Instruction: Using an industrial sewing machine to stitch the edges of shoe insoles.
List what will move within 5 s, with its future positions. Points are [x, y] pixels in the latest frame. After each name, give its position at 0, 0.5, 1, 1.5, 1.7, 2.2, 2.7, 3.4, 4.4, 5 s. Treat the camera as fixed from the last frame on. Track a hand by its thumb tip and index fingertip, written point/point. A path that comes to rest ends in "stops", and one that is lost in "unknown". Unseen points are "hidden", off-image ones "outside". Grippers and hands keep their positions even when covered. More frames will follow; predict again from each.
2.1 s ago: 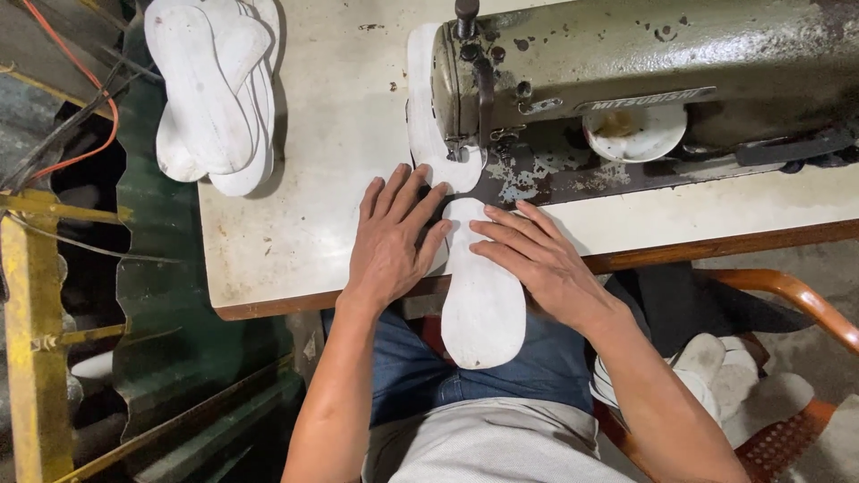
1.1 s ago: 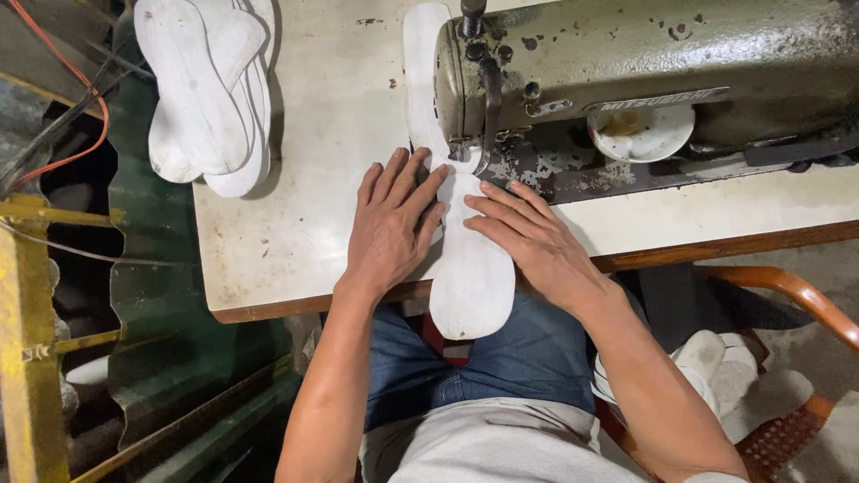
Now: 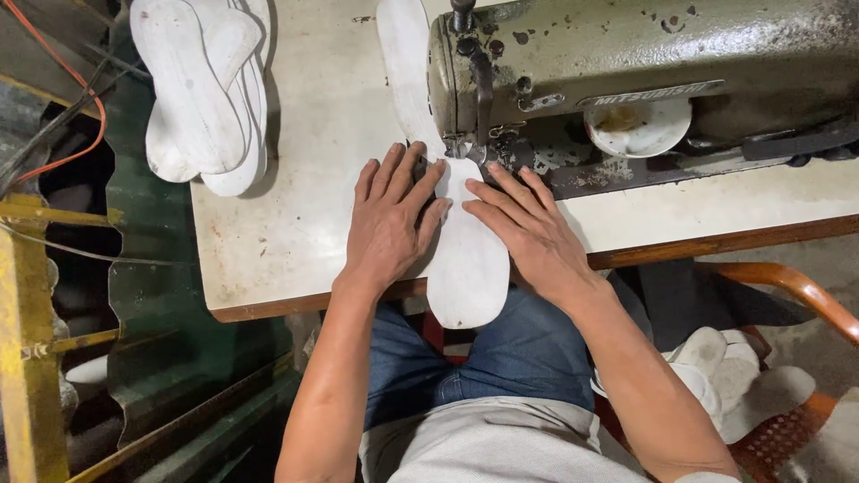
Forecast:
white shoe insole: [409, 74] [409, 72] [407, 66] [382, 58] [365, 89] [369, 97] [219, 87] stops
white shoe insole: [464, 243] [465, 244] [468, 240] [472, 235] [474, 231] [472, 227] [469, 223] [469, 217] [464, 205] [461, 194]
left hand: [445, 201]/[441, 166] [447, 203]/[444, 167] [437, 185]/[435, 142] [421, 156]/[399, 136] [391, 159]/[342, 146] [346, 160]/[333, 144] [259, 166]/[177, 151] [492, 322]/[470, 245] [478, 295]/[461, 242] [473, 284]/[456, 239]
right hand: [490, 222]/[469, 210] [491, 222]/[466, 207] [489, 245]/[465, 218] [500, 224]/[473, 220] [499, 220]/[476, 214] [502, 216]/[481, 210] [503, 219]/[481, 213] [502, 217]/[483, 214] [492, 218]/[488, 201] [491, 219]/[487, 202]

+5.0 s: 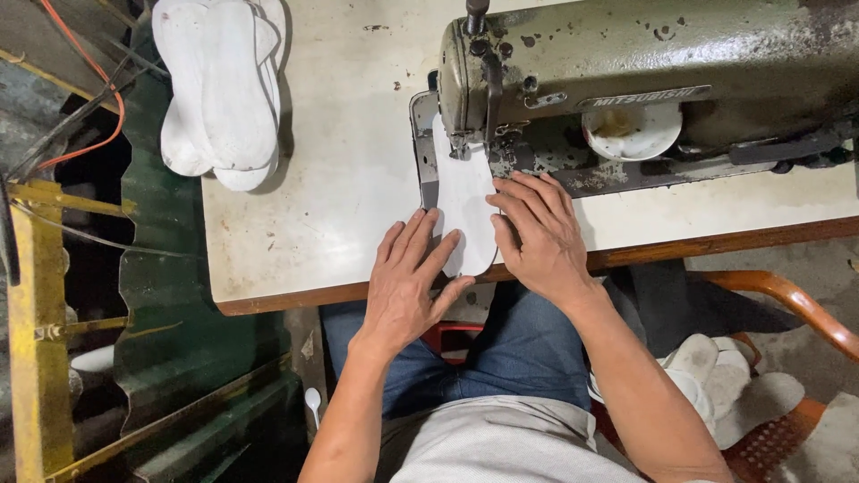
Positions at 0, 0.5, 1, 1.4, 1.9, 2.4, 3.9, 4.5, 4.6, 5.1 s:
white shoe insole: [463, 192] [462, 186] [462, 181] [462, 177] [462, 170] [461, 162] [451, 149] [451, 145] stops
left hand: [473, 278]/[458, 234] [470, 272]/[458, 233] [469, 267]/[453, 229] [464, 261]/[449, 221] [412, 181]/[418, 146] [430, 130]/[429, 93] [431, 134]/[439, 88] stops
right hand: [491, 216]/[488, 199] [490, 217]/[488, 200] [487, 219]/[489, 200] [472, 240]/[479, 200] [464, 256]/[479, 187] [463, 255]/[481, 183] [465, 233]/[482, 184] [472, 223]/[484, 197] stops

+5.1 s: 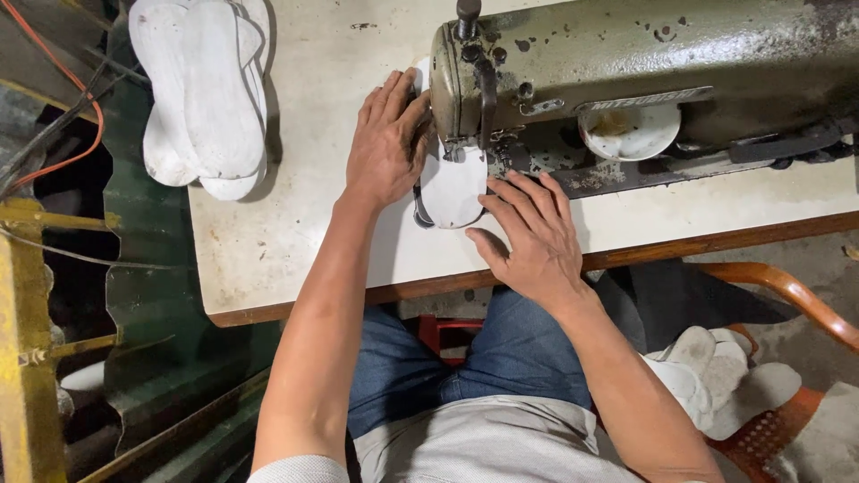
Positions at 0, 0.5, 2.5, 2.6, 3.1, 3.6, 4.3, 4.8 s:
white shoe insole: [446, 145] [451, 149] [437, 140] [437, 142] [442, 139] [441, 138] [422, 128] [421, 178]
left hand: [424, 134]/[430, 88] [428, 124]/[432, 85] [427, 130]/[426, 88] [427, 130]/[424, 89] [427, 129]/[432, 89] [425, 142]/[430, 93] [409, 151]/[408, 114] [425, 231]/[409, 200]
right hand: [471, 227]/[481, 199] [476, 227]/[485, 198] outside [659, 231]/[650, 208] [470, 202]/[482, 194] [467, 197]/[484, 181] [478, 199]/[488, 180] [491, 196]/[499, 179]

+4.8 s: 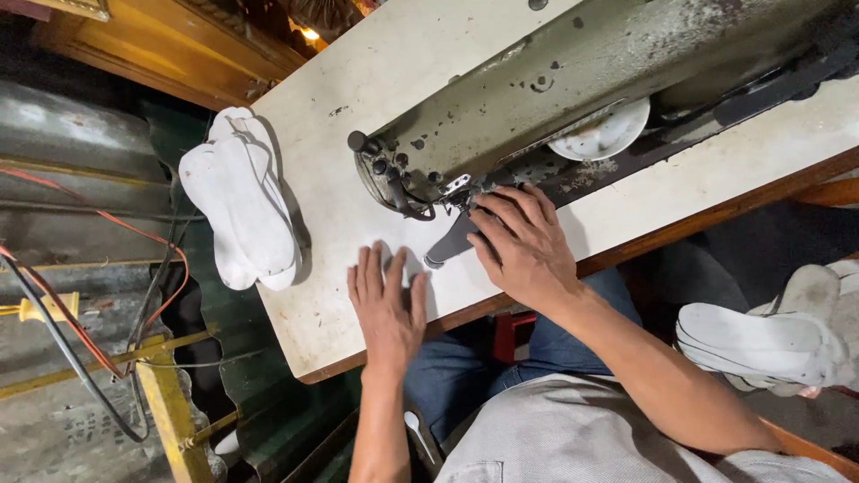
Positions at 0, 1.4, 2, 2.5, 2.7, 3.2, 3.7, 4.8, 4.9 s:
white shoe insole: [405, 235] [431, 239] [427, 227] [430, 221] [431, 216] [424, 198] [421, 192] [411, 166] [410, 164]
left hand: [427, 275]/[407, 252] [472, 307]/[452, 274] [465, 289]/[442, 259] [462, 277]/[441, 249] [440, 262]/[431, 240] [415, 217]/[403, 187] [410, 211]/[402, 181] stops
right hand: [468, 235]/[471, 216] [467, 235]/[466, 223] [465, 237]/[461, 224] [465, 241]/[464, 227] [464, 240]/[465, 225] [460, 241]/[464, 228] [458, 246]/[459, 228] stops

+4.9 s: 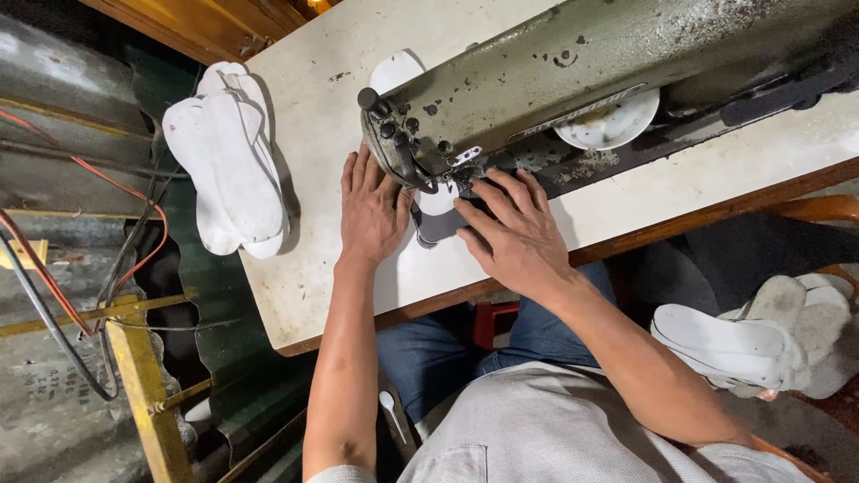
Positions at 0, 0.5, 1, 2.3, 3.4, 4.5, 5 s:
white shoe insole: [416, 140] [406, 133] [379, 174] [444, 240] [436, 219] [430, 200] [427, 191]
left hand: [416, 187]/[407, 155] [417, 188]/[405, 153] [419, 214]/[400, 186] [484, 314]/[459, 273] [446, 294]/[435, 265] [436, 269]/[425, 244] [437, 254]/[425, 233]

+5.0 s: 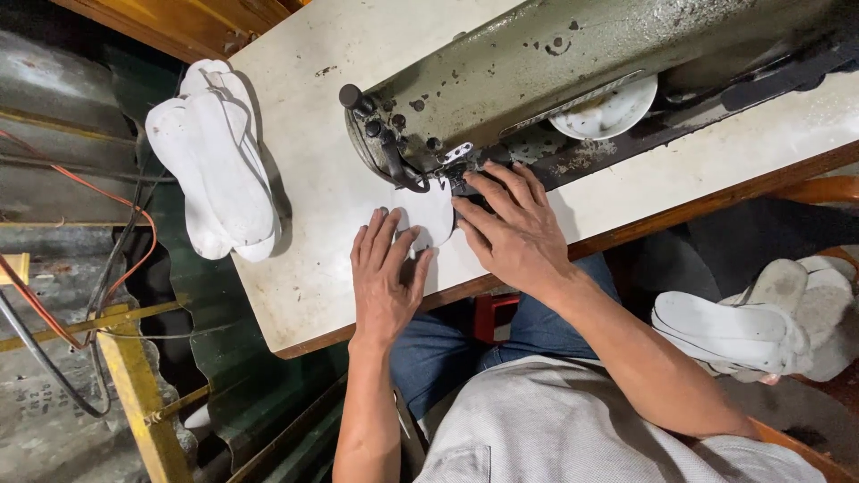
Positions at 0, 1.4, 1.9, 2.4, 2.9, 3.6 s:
white shoe insole: [419, 186] [404, 166] [407, 169] [393, 163] [379, 151] [373, 139]
white shoe insole: [721, 325] [721, 325] [743, 329] [740, 331] [677, 331] [371, 323]
left hand: [432, 251]/[419, 230] [438, 224]/[411, 192] [439, 218]/[419, 188] [439, 218]/[410, 193] [430, 212]/[405, 182] [425, 211]/[410, 168]
right hand: [461, 221]/[454, 205] [653, 300]/[672, 276] [687, 323]/[683, 295] [717, 329]/[714, 323] [685, 302]/[709, 290] [462, 222]/[458, 217]

